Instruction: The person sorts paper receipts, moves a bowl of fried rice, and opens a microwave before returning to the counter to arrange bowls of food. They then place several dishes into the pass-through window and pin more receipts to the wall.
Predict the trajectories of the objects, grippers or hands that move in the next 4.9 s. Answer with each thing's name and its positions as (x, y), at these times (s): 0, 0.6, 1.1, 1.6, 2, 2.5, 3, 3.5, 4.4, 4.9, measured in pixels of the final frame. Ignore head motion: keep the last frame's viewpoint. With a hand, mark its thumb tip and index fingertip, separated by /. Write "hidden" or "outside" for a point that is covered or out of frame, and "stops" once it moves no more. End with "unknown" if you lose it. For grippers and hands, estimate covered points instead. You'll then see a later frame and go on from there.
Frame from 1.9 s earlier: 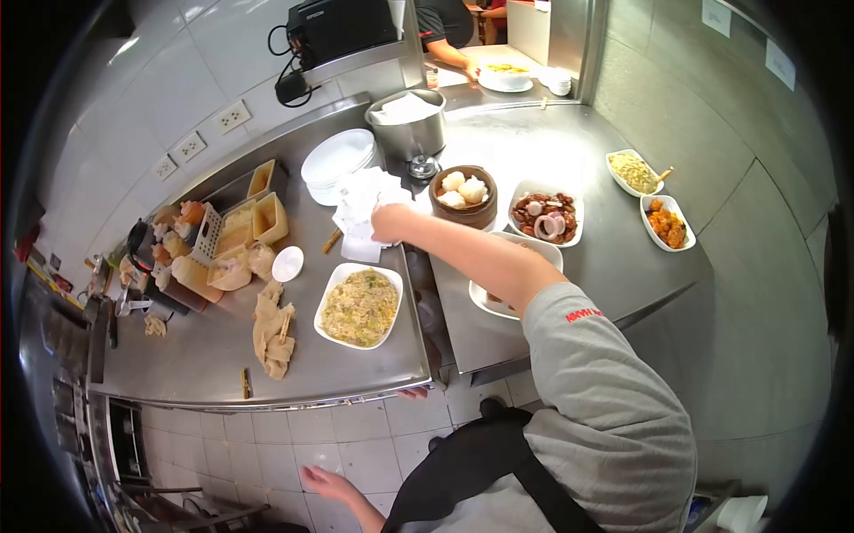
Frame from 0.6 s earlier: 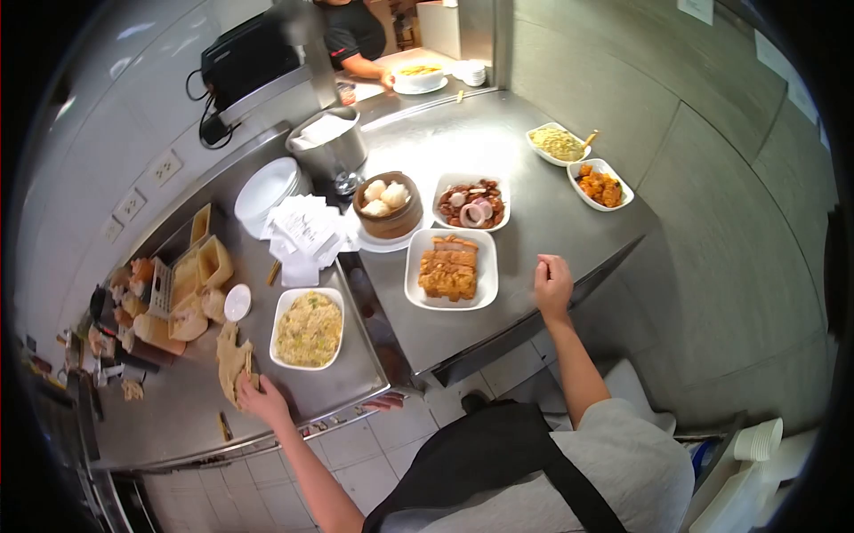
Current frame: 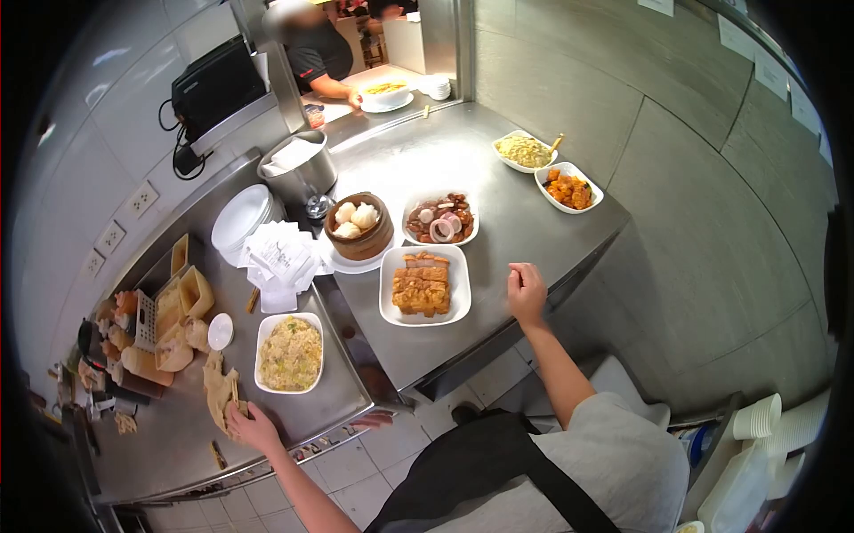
right hand: (516, 268)/(514, 264) (516, 268)/(514, 263) (516, 268)/(514, 263) (516, 268)/(514, 263) (517, 268)/(514, 263) (514, 268)/(511, 263) (378, 299)/(373, 292) (279, 274)/(270, 249) (280, 242)/(276, 240) (277, 247)/(276, 243)

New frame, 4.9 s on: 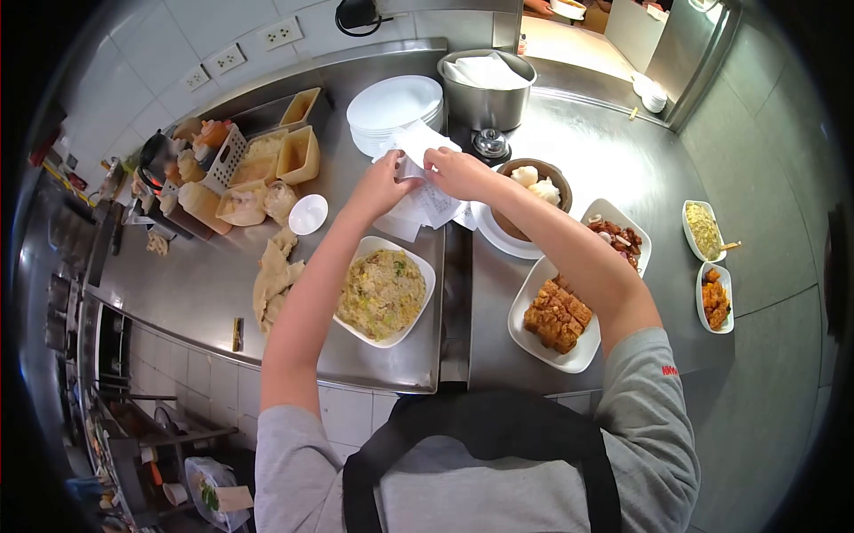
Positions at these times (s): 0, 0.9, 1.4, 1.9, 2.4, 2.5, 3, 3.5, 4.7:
left hand: (420, 181)/(404, 153) (408, 182)/(401, 179) (406, 162)/(406, 168) (405, 165)/(402, 168) (396, 174)/(396, 166) (390, 174)/(387, 164) (394, 168)/(388, 165) (400, 186)/(395, 178) (412, 189)/(407, 169)
right hand: (431, 168)/(431, 162) (430, 178)/(432, 166) (436, 171)/(440, 170) (435, 170)/(441, 172) (434, 172)/(442, 172) (434, 173)/(442, 172) (434, 173)/(443, 173) (445, 181)/(449, 182) (441, 181)/(440, 176)

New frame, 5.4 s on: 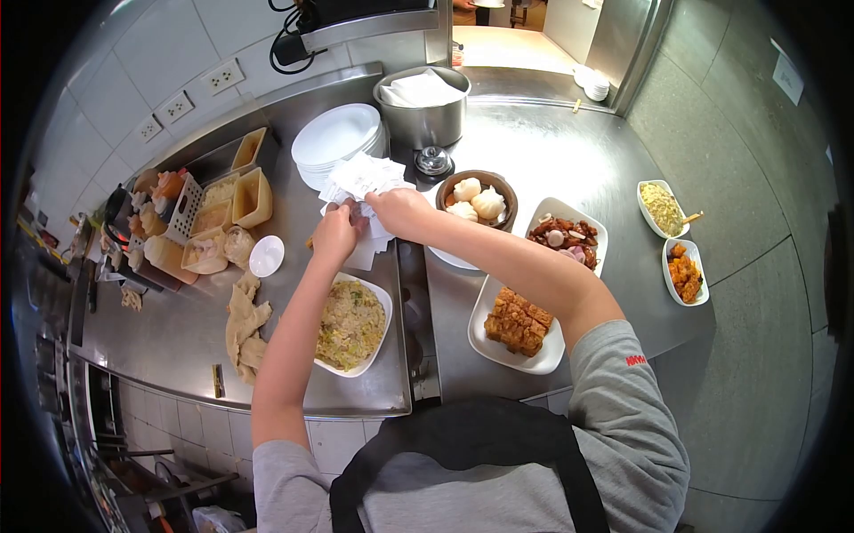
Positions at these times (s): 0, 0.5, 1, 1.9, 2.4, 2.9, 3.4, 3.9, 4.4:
stack of white paper receipts: (363, 185) (362, 185) (360, 191) (358, 191) (359, 192) (358, 192) (358, 191) (358, 191) (350, 202)
left hand: (363, 217)/(351, 200) (362, 219)/(349, 203) (234, 311)/(232, 313) (240, 317)/(239, 317) (240, 317)/(239, 318) (240, 317)/(238, 318) (240, 318)/(239, 318) (241, 317)/(239, 319) (309, 256)/(310, 249)

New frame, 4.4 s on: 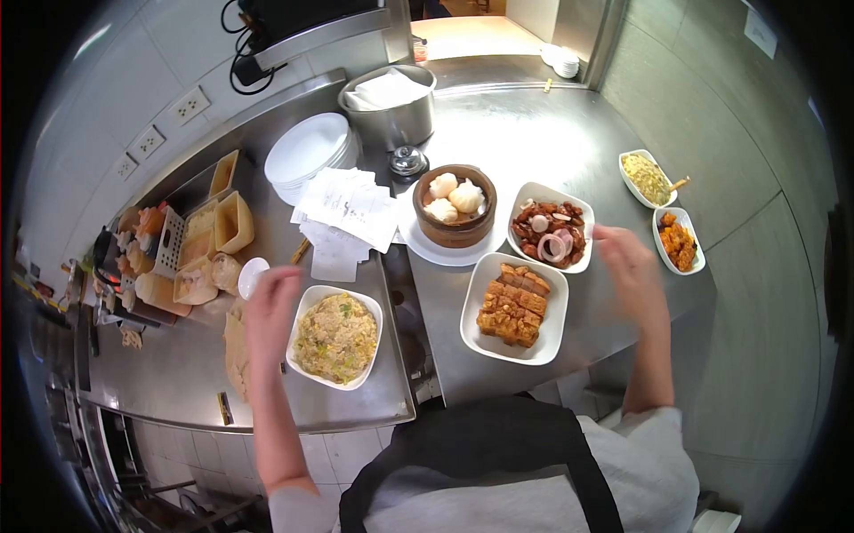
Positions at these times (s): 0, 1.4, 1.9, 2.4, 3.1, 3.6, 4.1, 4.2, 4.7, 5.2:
left hand: (289, 277)/(290, 269) outside outside unknown
right hand: (605, 240)/(597, 228) (348, 517)/(346, 514) outside outside unknown

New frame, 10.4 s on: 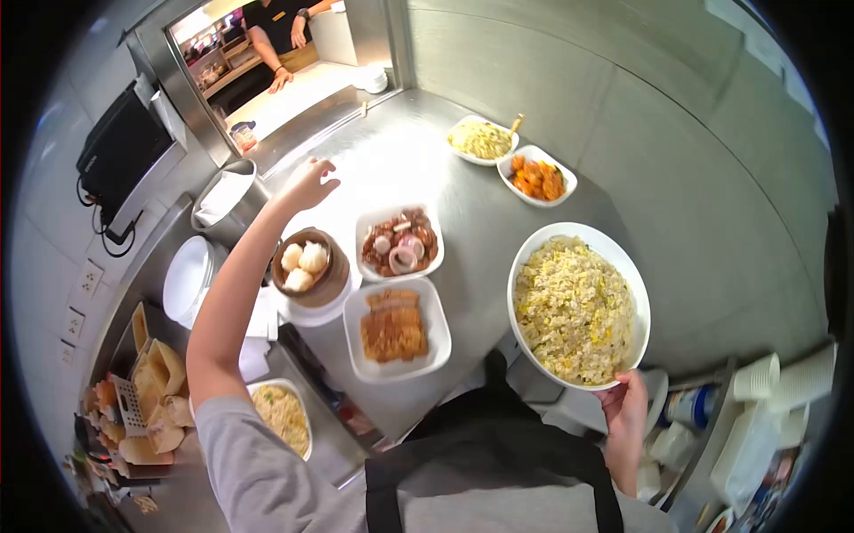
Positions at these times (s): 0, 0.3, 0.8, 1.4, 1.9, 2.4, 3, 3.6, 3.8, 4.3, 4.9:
large round bowl of fried rice: (578, 306) (551, 168) (515, 125) (413, 138) (393, 135) (393, 135) (374, 105) (361, 93) stops
bamboo dumpling steamer on a white plate: (308, 268) (308, 268) (308, 268) (308, 268) (308, 268) (344, 261) (332, 165) (324, 135) stops
white bowl of glazed meat with onion rings: (399, 244) (399, 244) (399, 244) (399, 244) (399, 244) (399, 244) (399, 244) (459, 270) (429, 219) (401, 122) (402, 121)
white bowl of sliced crispy pork: (395, 328) (395, 328) (395, 328) (395, 328) (395, 328) (395, 328) (395, 328) (395, 328) (465, 376) (364, 221) (360, 174)
left hand: (337, 181)/(331, 169) (372, 136)/(358, 125) (380, 112)/(368, 114) outside (261, 496)/(247, 490) (360, 315)/(338, 306) (338, 198)/(338, 200) (409, 323)/(410, 329) (420, 325)/(415, 322) (323, 207)/(319, 213) (312, 196)/(318, 201)
right hand: (620, 370)/(613, 354) (619, 205)/(621, 201) (579, 135)/(571, 130) (448, 134)/(439, 141) (495, 160)/(484, 159) (451, 150)/(444, 160) (395, 113)/(390, 120) (438, 211)/(425, 212) (426, 164)/(418, 163) (435, 94)/(437, 99) outside

